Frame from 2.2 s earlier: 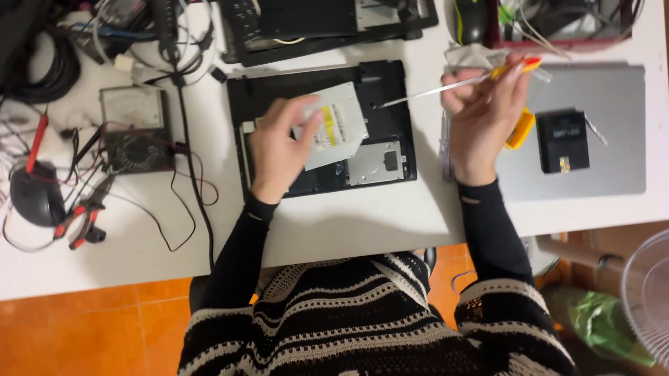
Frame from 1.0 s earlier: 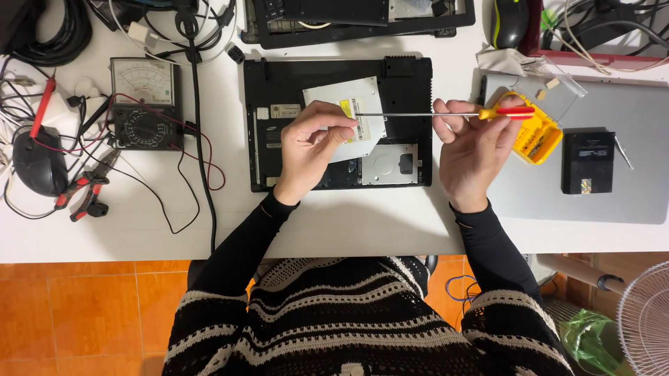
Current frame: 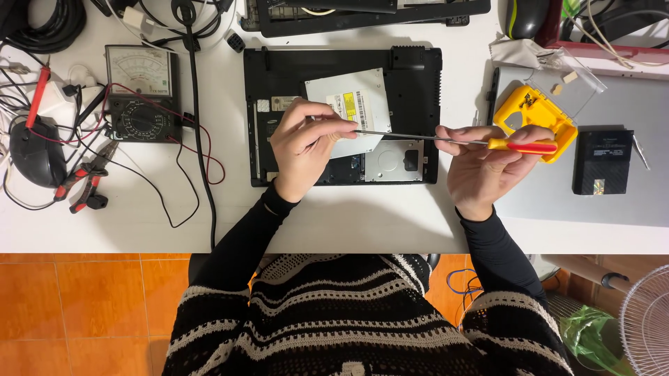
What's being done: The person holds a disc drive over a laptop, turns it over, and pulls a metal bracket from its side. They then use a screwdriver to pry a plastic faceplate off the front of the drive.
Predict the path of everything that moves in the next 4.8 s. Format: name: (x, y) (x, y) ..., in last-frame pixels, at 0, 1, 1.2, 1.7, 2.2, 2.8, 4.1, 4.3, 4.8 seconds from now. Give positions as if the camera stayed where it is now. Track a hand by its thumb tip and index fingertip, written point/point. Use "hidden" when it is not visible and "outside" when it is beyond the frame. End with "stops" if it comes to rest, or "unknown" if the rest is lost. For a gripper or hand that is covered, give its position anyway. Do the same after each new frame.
silver disc drive with yellow label: (350, 111) (350, 111) (350, 111) (350, 111) (350, 111) (350, 111) (345, 112) (351, 107) (365, 137)
red and yellow screwdriver: (479, 142) (479, 142) (479, 142) (475, 145) (477, 131) (480, 122) (504, 102) (513, 101) (523, 131)
left hand: (348, 123)/(352, 122) (344, 123)/(353, 122) (346, 124)/(354, 122) (350, 126)/(356, 122) (357, 130)/(350, 122) (357, 127)/(353, 120) (343, 146)/(307, 81) (343, 121)/(316, 68) (348, 120)/(338, 105)
right hand: (512, 151)/(509, 136) (512, 151)/(512, 134) (511, 152)/(509, 137) (505, 159)/(506, 141) (507, 134)/(506, 124) (515, 127)/(509, 111) (544, 110)/(537, 95) (554, 111)/(547, 94) (561, 151)/(568, 129)

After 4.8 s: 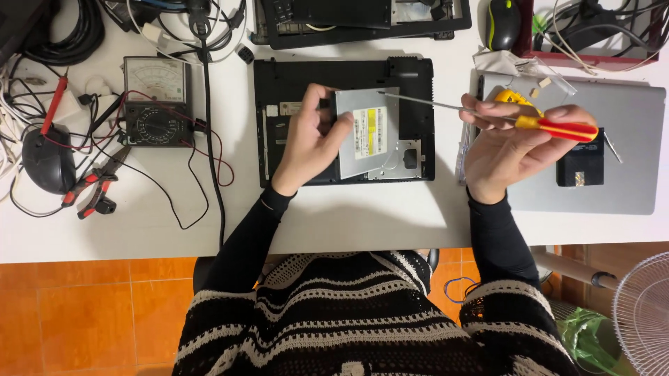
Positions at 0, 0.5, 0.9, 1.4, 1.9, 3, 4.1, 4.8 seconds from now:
silver disc drive with yellow label: (366, 131) (368, 144) (373, 144) (374, 145) (374, 146) (374, 148) (372, 155) (372, 159)
red and yellow screwdriver: (508, 119) (479, 145) (469, 145) (467, 145) (466, 149) (428, 115) (394, 91) (400, 105)
left hand: (350, 115)/(340, 103) (355, 128)/(350, 114) (360, 130)/(355, 112) (361, 133)/(356, 113) (362, 134)/(356, 113) (357, 129)/(353, 114) (354, 132)/(349, 120) (355, 136)/(352, 122)
right hand: (542, 134)/(546, 115) (515, 161)/(517, 140) (502, 160)/(505, 141) (497, 161)/(502, 141) (496, 165)/(501, 145) (426, 131)/(475, 89) (391, 106)/(398, 60) (406, 110)/(398, 73)

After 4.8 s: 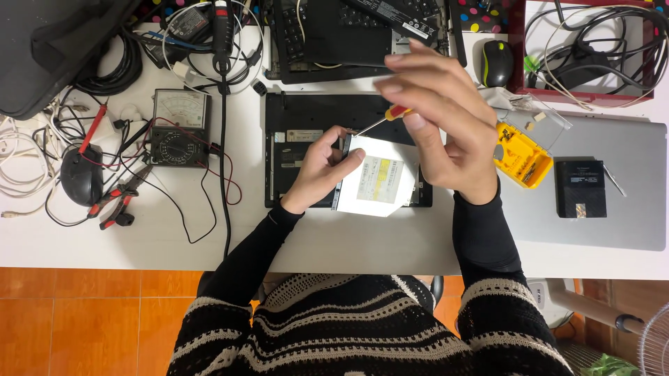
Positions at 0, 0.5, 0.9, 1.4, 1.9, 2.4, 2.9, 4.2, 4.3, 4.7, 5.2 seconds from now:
red and yellow screwdriver: (389, 116) (385, 118) (387, 118) (387, 114) (387, 116) (387, 114) (389, 111) (382, 116) (382, 116) (384, 112) (420, 108)
left hand: (361, 154)/(359, 143) (361, 154)/(359, 142) (361, 154)/(359, 142) (360, 154)/(358, 142) (360, 153)/(357, 142) (358, 151)/(354, 140) (356, 149)/(351, 138) (353, 147)/(348, 136) stops
right hand: (394, 120)/(387, 92) (384, 124)/(388, 93) (379, 132)/(391, 101) (394, 121)/(389, 92) (383, 126)/(389, 96) (384, 117)/(394, 86) (384, 117)/(401, 79) (390, 125)/(390, 100) (388, 126)/(392, 101) (384, 129)/(398, 88) (413, 118)/(433, 84)

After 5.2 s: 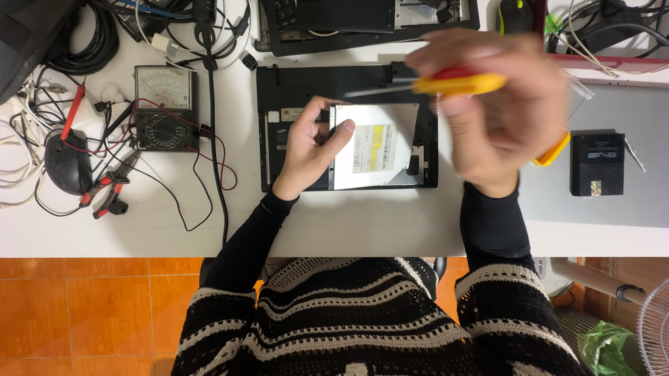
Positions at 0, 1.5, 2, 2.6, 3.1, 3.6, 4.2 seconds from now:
silver disc drive with yellow label: (373, 145) (365, 143) (377, 135) (360, 130) (361, 122) (371, 126) (400, 135)
red and yellow screwdriver: (426, 86) (406, 62) (539, 83) (645, 100) outside outside (658, 83)
left hand: (352, 126)/(346, 112) (343, 118)/(347, 123) (361, 104)/(364, 104) (344, 97)/(346, 96) (347, 89)/(345, 93) (356, 96)/(357, 94) (386, 104)/(385, 85)
right hand: (417, 98)/(442, 56) (382, 105)/(389, 63) unknown

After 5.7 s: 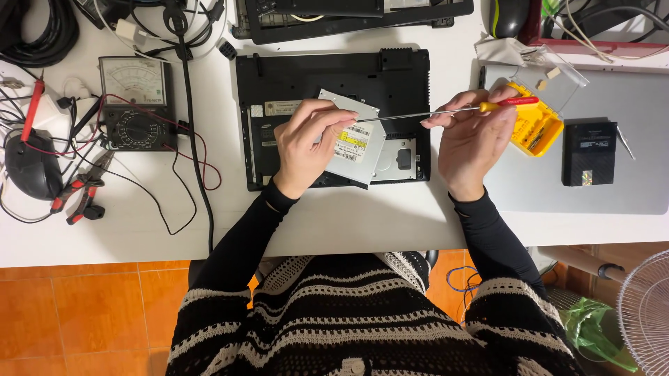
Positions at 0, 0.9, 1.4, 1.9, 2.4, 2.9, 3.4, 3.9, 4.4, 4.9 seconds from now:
silver disc drive with yellow label: (346, 138) (346, 138) (346, 138) (346, 138) (342, 142) (348, 153) (407, 162) (439, 215) (453, 208) (447, 206)
red and yellow screwdriver: (470, 109) (468, 109) (463, 112) (472, 100) (468, 96) (481, 93) (652, 127) (658, 177) (636, 210) (618, 197)
left hand: (350, 117)/(348, 112) (348, 119)/(350, 111) (346, 115)/(347, 106) (356, 139)/(301, 108) (358, 148)/(308, 110) (354, 120)/(331, 122) (389, 111)/(372, 113) (401, 164)/(396, 164) (407, 162)/(406, 151) (407, 155)/(396, 155)
right hand: (510, 110)/(489, 100) (506, 113)/(485, 102) (491, 116)/(484, 106) (503, 108)/(492, 97) (499, 105)/(486, 92) (513, 104)/(499, 92) outside outside outside outside

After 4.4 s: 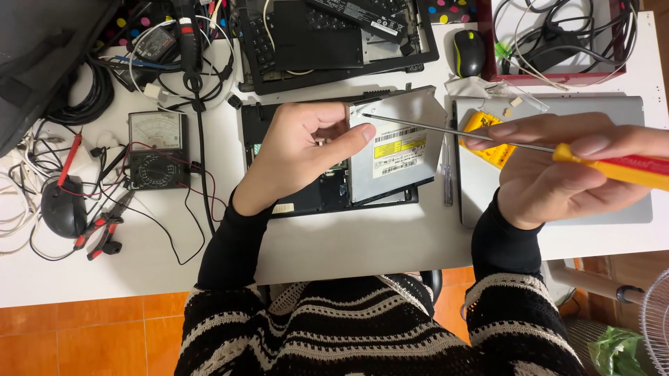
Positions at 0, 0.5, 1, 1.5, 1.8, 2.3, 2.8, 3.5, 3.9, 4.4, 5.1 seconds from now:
silver disc drive with yellow label: (395, 145) (393, 147) (394, 150) (397, 151) (407, 154) (415, 153) (414, 150) (404, 151) (404, 149) (390, 129) (355, 115)
red and yellow screwdriver: (541, 148) (528, 142) (520, 137) (514, 135) (507, 117) (507, 116) (503, 117) (492, 112) (492, 113) (511, 118) (484, 114)
left hand: (370, 135)/(373, 134) (371, 131)/(367, 139) (377, 133)/(372, 140) (380, 132)/(379, 135) (388, 131)/(388, 132) (395, 131)/(397, 128) (394, 128)/(396, 125) (389, 126)/(388, 129) (387, 125)/(386, 129) (380, 110)/(368, 120) (346, 96)/(344, 96)
right hand: (587, 177)/(573, 134) (574, 162)/(566, 127) (548, 163)/(554, 123) (525, 163)/(562, 112) (528, 153)/(597, 99) (521, 153)/(585, 116) (540, 146)/(589, 102) (531, 144)/(577, 97) (533, 126)/(577, 88) (528, 147)/(608, 115) (521, 144)/(577, 103)

